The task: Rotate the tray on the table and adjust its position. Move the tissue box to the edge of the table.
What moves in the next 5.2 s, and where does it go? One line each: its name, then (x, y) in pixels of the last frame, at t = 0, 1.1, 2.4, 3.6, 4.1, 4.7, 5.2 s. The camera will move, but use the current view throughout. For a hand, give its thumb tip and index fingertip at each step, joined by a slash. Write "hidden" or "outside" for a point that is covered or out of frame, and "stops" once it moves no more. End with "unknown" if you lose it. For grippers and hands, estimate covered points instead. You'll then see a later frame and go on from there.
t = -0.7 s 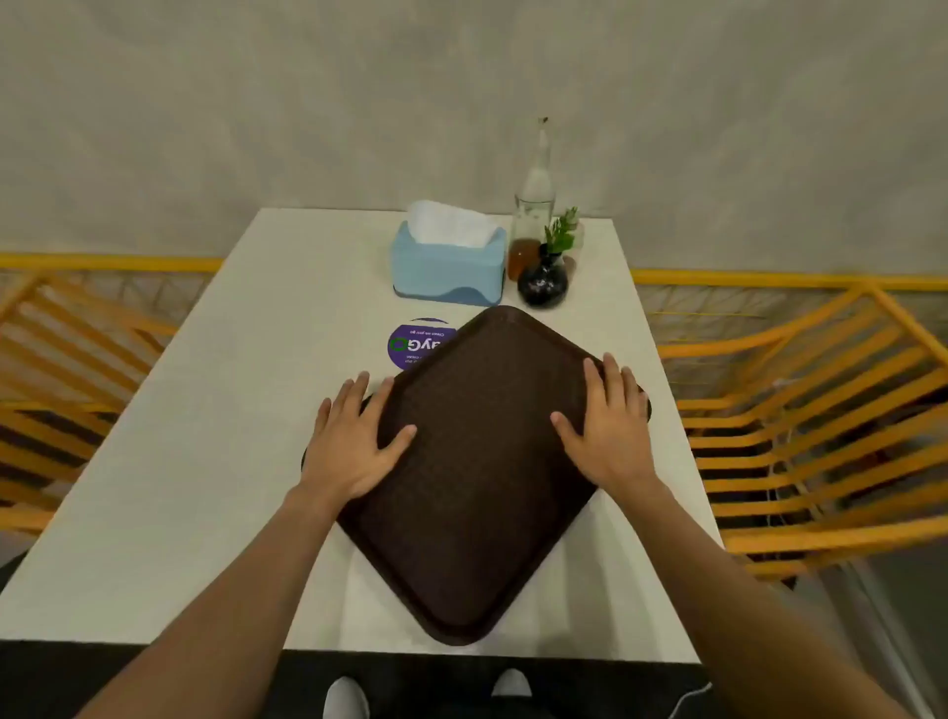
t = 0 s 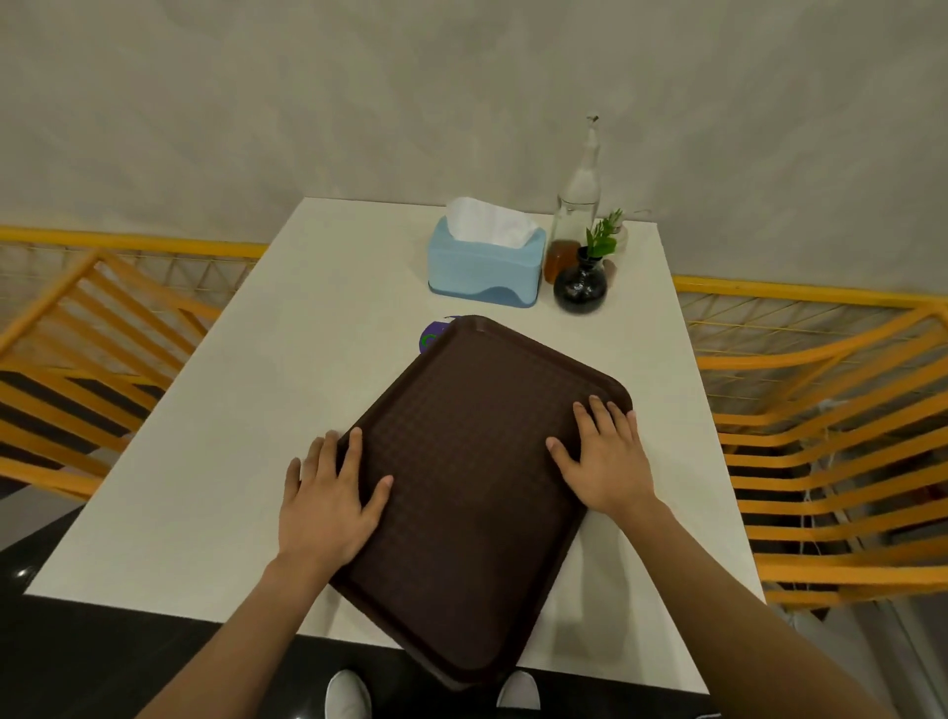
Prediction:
dark brown plastic tray: (474, 482) (398, 443) (284, 382) (282, 380) (276, 384) (279, 360) (279, 360)
left hand: (385, 472)/(351, 431) (324, 433)/(309, 391) (208, 390)/(188, 350) (208, 386)/(188, 345) (202, 384)/(187, 344) (365, 305)/(358, 267) (461, 279)/(429, 236)
right hand: (552, 433)/(580, 401) (504, 462)/(511, 435) (349, 404)/(394, 373) (343, 402)/(392, 371) (342, 398)/(392, 371) (497, 321)/(514, 312) (504, 288)/(534, 259)

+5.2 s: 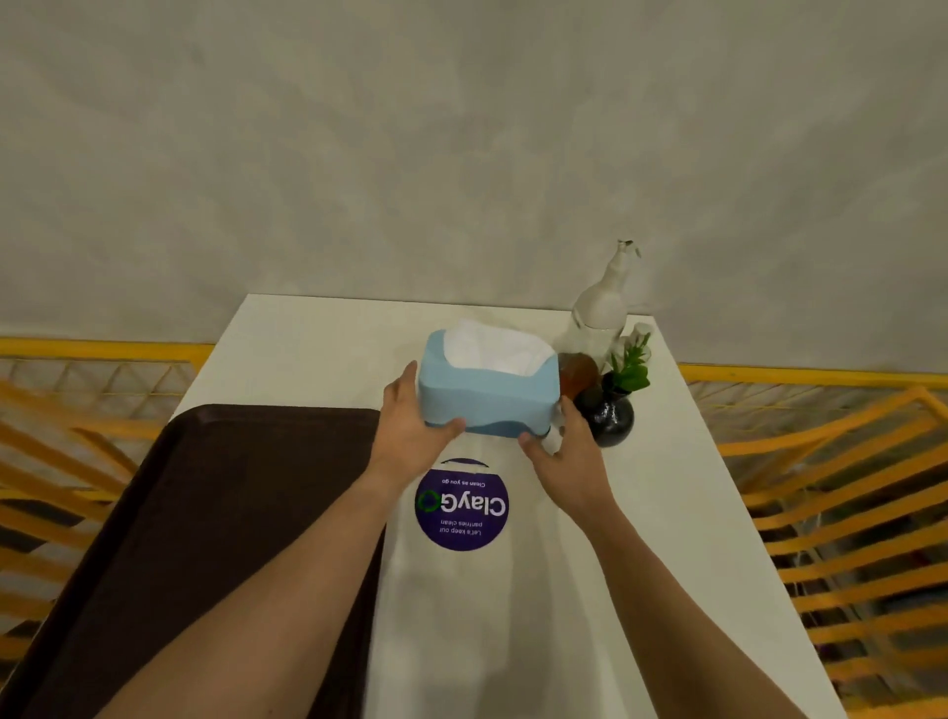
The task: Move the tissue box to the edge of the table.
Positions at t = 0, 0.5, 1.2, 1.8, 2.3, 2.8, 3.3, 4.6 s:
light blue tissue box: (490, 383) (492, 380) (408, 335) (289, 313) (292, 309) (279, 299) (294, 297) (298, 296)
left hand: (467, 422)/(420, 365) (477, 410)/(439, 359) (381, 366)/(340, 308) (238, 337)/(212, 291) (252, 326)/(228, 287) (239, 335)/(212, 282) (241, 340)/(223, 284) (242, 334)/(226, 305)
right hand: (520, 430)/(552, 391) (522, 426)/(547, 386) (438, 374)/(473, 344) (304, 341)/(349, 316) (306, 329)/(347, 308) (297, 319)/(328, 301) (310, 313)/(343, 299) (317, 316)/(347, 301)

